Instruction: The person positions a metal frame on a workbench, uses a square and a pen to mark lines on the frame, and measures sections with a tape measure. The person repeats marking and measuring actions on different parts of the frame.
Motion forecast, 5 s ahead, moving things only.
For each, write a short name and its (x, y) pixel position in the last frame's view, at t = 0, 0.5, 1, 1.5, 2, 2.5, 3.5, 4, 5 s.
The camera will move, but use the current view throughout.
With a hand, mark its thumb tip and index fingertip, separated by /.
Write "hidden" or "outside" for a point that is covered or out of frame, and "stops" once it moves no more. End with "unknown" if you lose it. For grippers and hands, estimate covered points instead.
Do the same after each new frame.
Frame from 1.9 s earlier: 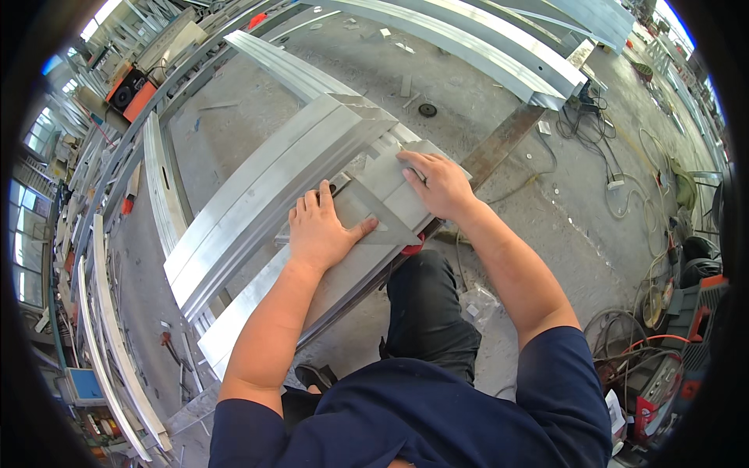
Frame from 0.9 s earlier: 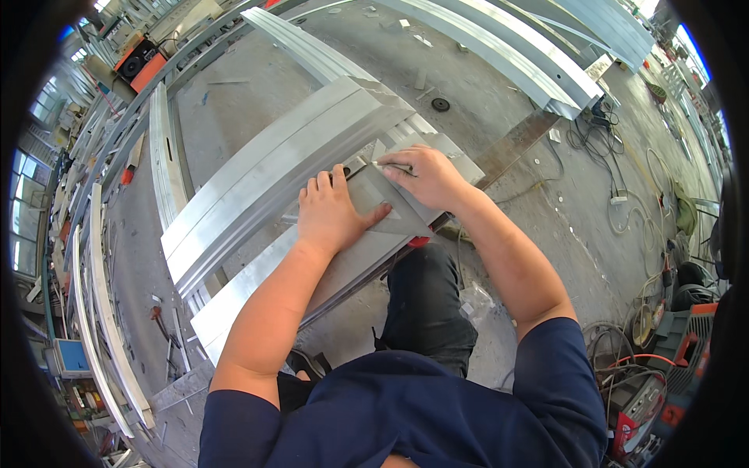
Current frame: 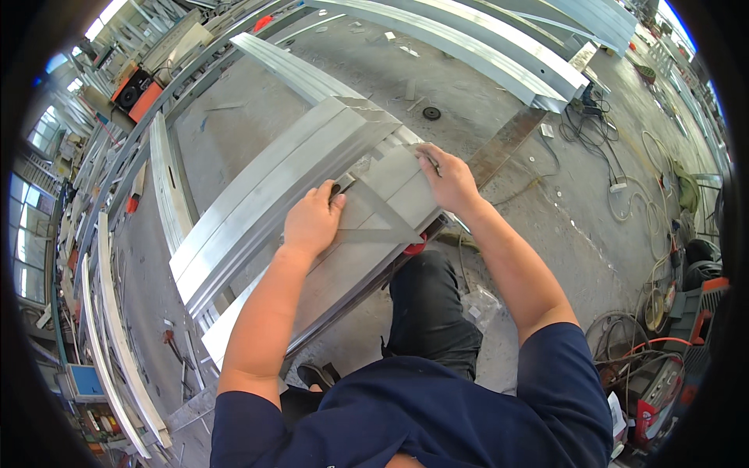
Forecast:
metal triangle square: (366, 214) (391, 190) (381, 201) (379, 203) (378, 203) (385, 202) (392, 199) (386, 193) (397, 184)
marking pen: (432, 161) (437, 153) (433, 152) (435, 154) (433, 155) (436, 156) (517, 225) (524, 245) (522, 246)
left hand: (345, 197)/(329, 182) (365, 168)/(358, 165) (353, 179)/(348, 176) (353, 181)/(345, 174) (353, 182)/(345, 173) (390, 222)/(341, 168) (399, 223)/(346, 167) (356, 173)/(349, 175) (365, 168)/(358, 163)
right hand: (421, 160)/(420, 149) (427, 151)/(424, 138) (425, 153)/(424, 139) (424, 154)/(423, 140) (423, 154)/(423, 141) (424, 155)/(424, 138) (504, 224)/(503, 218) (517, 247)/(514, 243) (515, 248)/(513, 244)

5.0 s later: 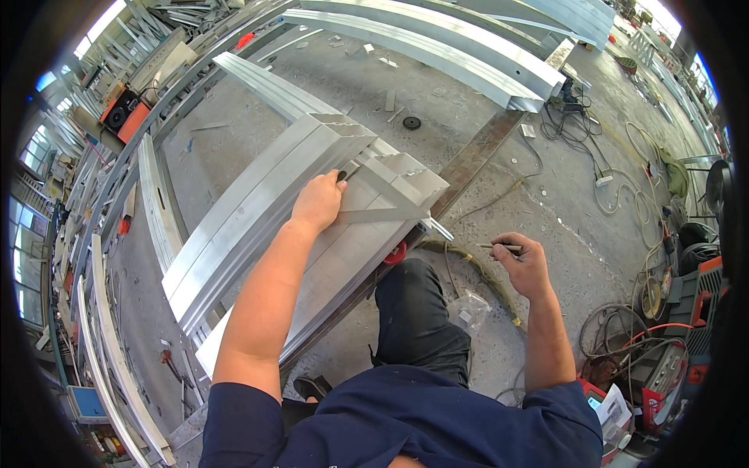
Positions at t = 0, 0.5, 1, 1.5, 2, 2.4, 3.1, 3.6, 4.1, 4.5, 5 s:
metal triangle square: (374, 195) (373, 195) (386, 197) (380, 198) (331, 205) (160, 379) (214, 397) (210, 408) stops
marking pen: (502, 247) (490, 231) (395, 156) (489, 215) (533, 227) (428, 294) (405, 337) (391, 319) (412, 318) (399, 301) (408, 295)
wooden folding stool with black straps: hidden hidden hidden (323, 398) (323, 398) (323, 398) (323, 398) (323, 398) (380, 385) (379, 383) (377, 378)
left hand: (343, 182)/(336, 177) (364, 196)/(331, 171) (386, 214)/(336, 170) (388, 215)/(337, 172) (304, 185)/(293, 186) (165, 380)/(171, 378) (213, 411)/(208, 411) (346, 383)/(347, 386) (410, 409)/(415, 418) (389, 385)/(384, 387) (336, 393)/(332, 389)
right hand: (494, 249)/(493, 246) (485, 233)/(482, 227) (387, 160)/(384, 152) (469, 221)/(467, 216) (529, 230)/(525, 213) (431, 310)/(417, 303) (407, 363)/(398, 348) (396, 344)/(388, 331) (424, 343)/(406, 333) (408, 324)/(395, 314) (414, 312)/(405, 305)

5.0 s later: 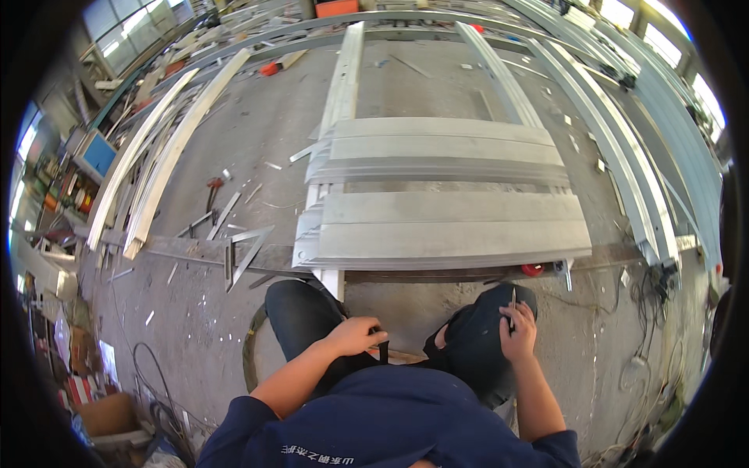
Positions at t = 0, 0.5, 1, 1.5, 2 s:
left hand: (386, 336)/(379, 331) (292, 276)/(285, 289) (303, 267)/(296, 267) (325, 270)/(319, 262) (333, 273)/(327, 255)

